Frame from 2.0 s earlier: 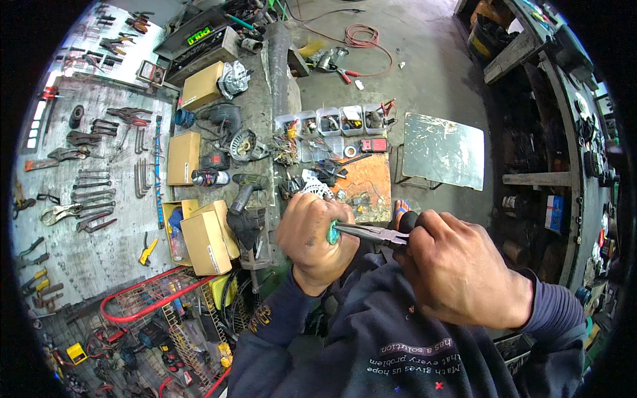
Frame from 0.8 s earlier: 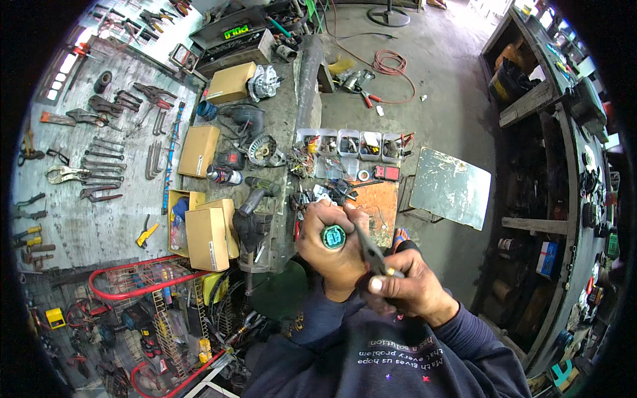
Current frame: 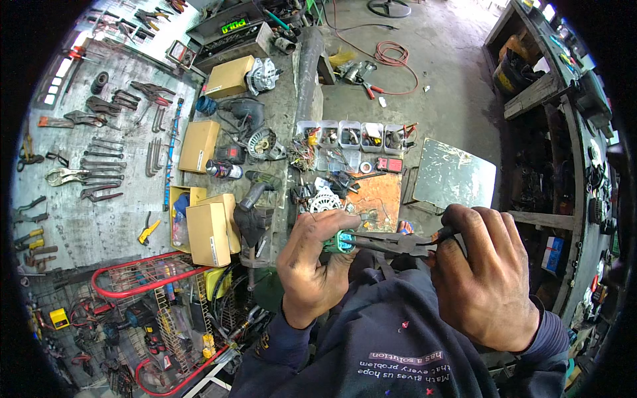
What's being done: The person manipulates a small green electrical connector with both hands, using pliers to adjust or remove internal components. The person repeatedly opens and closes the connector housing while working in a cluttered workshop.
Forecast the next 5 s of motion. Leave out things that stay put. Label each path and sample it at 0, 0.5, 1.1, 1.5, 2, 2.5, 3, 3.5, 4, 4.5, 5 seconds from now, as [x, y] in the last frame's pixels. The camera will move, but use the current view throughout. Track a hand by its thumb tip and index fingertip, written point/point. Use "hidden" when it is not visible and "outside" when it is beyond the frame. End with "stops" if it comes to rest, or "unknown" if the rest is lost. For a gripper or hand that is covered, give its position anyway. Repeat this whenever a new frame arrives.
green electrical connector: [340, 242] [354, 241] [357, 249] [362, 227] [353, 223] [344, 235] [352, 242] [350, 230] [341, 239] [345, 241] [361, 239]
needle-nose pliers: [413, 244] [410, 239] [409, 245] [403, 242] [395, 245] [411, 245] [407, 250] [397, 241] [420, 245] [430, 250] [392, 211]
left hand: [369, 243]/[348, 218] [349, 244]/[364, 217] [378, 264]/[374, 236] [391, 235]/[366, 220] [382, 231]/[357, 216] [378, 246]/[354, 219] [387, 263]/[361, 227] [386, 241]/[355, 223] [383, 252]/[356, 222] [380, 262]/[355, 223] [382, 245]/[374, 237]
right hand: [439, 268]/[447, 249] [438, 266]/[447, 252] [432, 259]/[434, 244] [416, 257]/[422, 250] [402, 255]/[411, 251] [415, 267]/[426, 258] [431, 272]/[439, 255] [410, 264]/[415, 253] [423, 270]/[437, 261] [449, 264]/[456, 254] [389, 219]/[397, 213]

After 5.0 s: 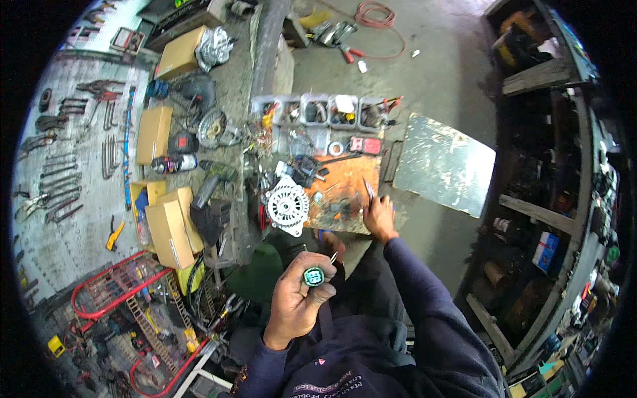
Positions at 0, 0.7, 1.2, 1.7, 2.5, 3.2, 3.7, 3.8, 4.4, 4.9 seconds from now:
green electrical connector: [314, 277] [299, 302] [271, 355] [276, 397] [286, 395] [288, 367] [290, 369] [287, 375] [287, 376] [286, 371]
thin metal pin: [333, 258] [298, 258] [419, 330] outside outside [312, 374] [322, 375] [322, 384] [312, 388] [309, 370]
left hand: [340, 289]/[332, 270] [319, 323]/[328, 291] [295, 396]/[301, 324] outside/[300, 374] outside/[311, 373] outside/[314, 342] outside/[316, 340] outside/[316, 347] outside/[314, 354] outside/[307, 341]
right hand: [367, 206]/[377, 199] [328, 299]/[323, 244] [409, 341]/[409, 337] outside outside [325, 395]/[333, 392] [338, 392]/[337, 388] [343, 397]/[339, 395] outside [311, 389]/[328, 391]

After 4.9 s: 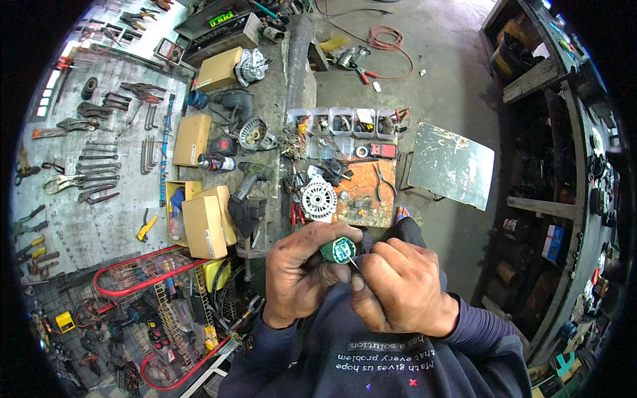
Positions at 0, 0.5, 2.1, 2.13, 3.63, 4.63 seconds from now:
green electrical connector: [339, 250] [340, 264] [362, 269] [362, 270] [381, 254] [362, 261]
thin metal pin: [353, 263] [362, 269] [377, 275] [377, 277] hidden [398, 267]
left hand: [352, 278]/[353, 232] [361, 290]/[359, 246] [370, 292]/[375, 256] [372, 292]/[376, 256] [376, 265]/[385, 236] [382, 282]/[369, 240]
right hand: [354, 288]/[368, 278] [367, 301]/[385, 285] [375, 293]/[387, 281] [376, 292]/[386, 280] [381, 264]/[396, 258] [407, 280]/[412, 260]

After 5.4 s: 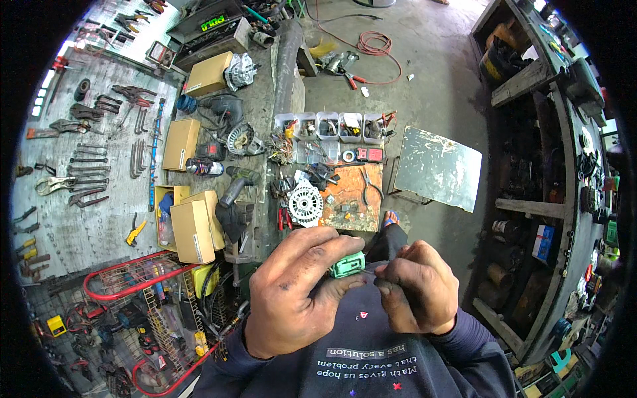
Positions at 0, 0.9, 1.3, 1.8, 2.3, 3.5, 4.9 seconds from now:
green electrical connector: [347, 265] [340, 252] [337, 252] [332, 253] [347, 259] [334, 248] [328, 262]
thin metal pin: [371, 273] hidden hidden [351, 228] [359, 224] [357, 236] [347, 254]
left hand: [360, 278]/[357, 241] [336, 260]/[342, 230] [335, 264]/[338, 230] [327, 253]/[330, 223] [328, 241]/[345, 233] [353, 264]/[336, 224] [347, 277]/[331, 234]
right hand: [373, 284]/[379, 264] [361, 273]/[363, 248] [349, 274]/[352, 255] [355, 247]/[343, 237] [352, 243]/[355, 240] [366, 235]/[364, 238] [362, 259]/[359, 254]

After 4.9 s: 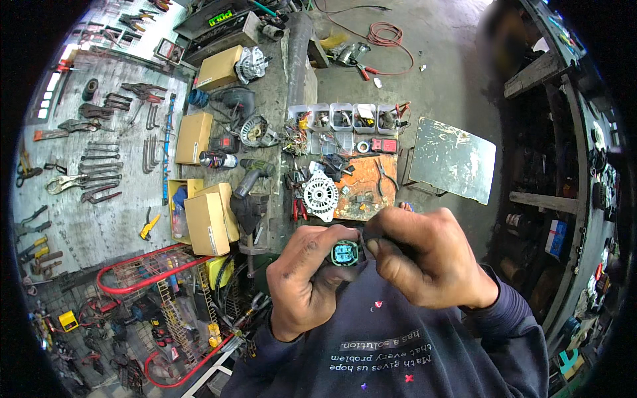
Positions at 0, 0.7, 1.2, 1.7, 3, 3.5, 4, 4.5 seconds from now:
green electrical connector: [344, 253] [344, 249] [353, 256] [352, 265] [346, 266] [347, 253] [343, 253] [340, 247]
thin metal pin: [363, 245] [365, 241] [372, 247] [373, 257] [363, 256] hidden hidden hidden
left hand: [363, 269]/[348, 225] [354, 261]/[350, 228] [370, 272]/[362, 232] [370, 272]/[358, 238] [367, 274]/[357, 239] [364, 263]/[351, 232] [361, 265]/[344, 236] [353, 252]/[343, 232]
right hand: [379, 250]/[375, 245] [378, 233]/[369, 247] [385, 236]/[378, 250] [379, 257]/[375, 255] [376, 243]/[371, 266] [367, 240]/[366, 264] [360, 235]/[361, 254] [360, 234]/[361, 253]

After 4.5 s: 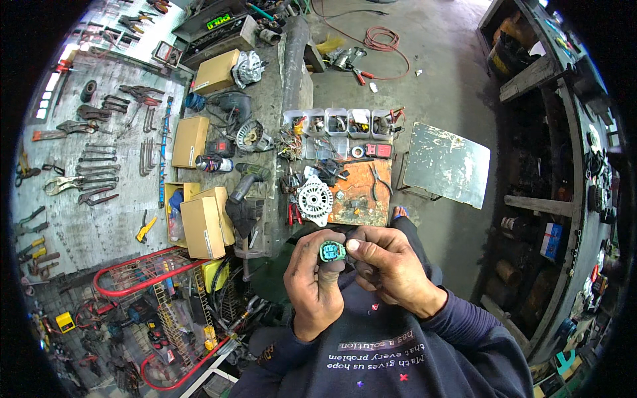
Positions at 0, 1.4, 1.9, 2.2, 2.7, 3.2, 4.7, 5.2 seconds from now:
green electrical connector: [331, 252] [332, 250] [340, 252] [344, 253] [333, 271] [335, 284] [340, 289] [345, 286]
thin metal pin: hidden hidden hidden [359, 245] [370, 277] [353, 283] hidden hidden
left hand: [344, 256]/[335, 237] [348, 252]/[332, 237] [354, 253]/[339, 236] [355, 256]/[342, 236] [345, 278]/[328, 243] [350, 291]/[340, 256] [359, 308]/[347, 262] [349, 304]/[334, 273]
right hand: [351, 239]/[353, 258] [344, 238]/[345, 256] [357, 238]/[361, 259] [362, 243]/[370, 251] [374, 286]/[378, 268] [365, 290]/[364, 272] [372, 299]/[365, 279] [374, 285]/[365, 277]

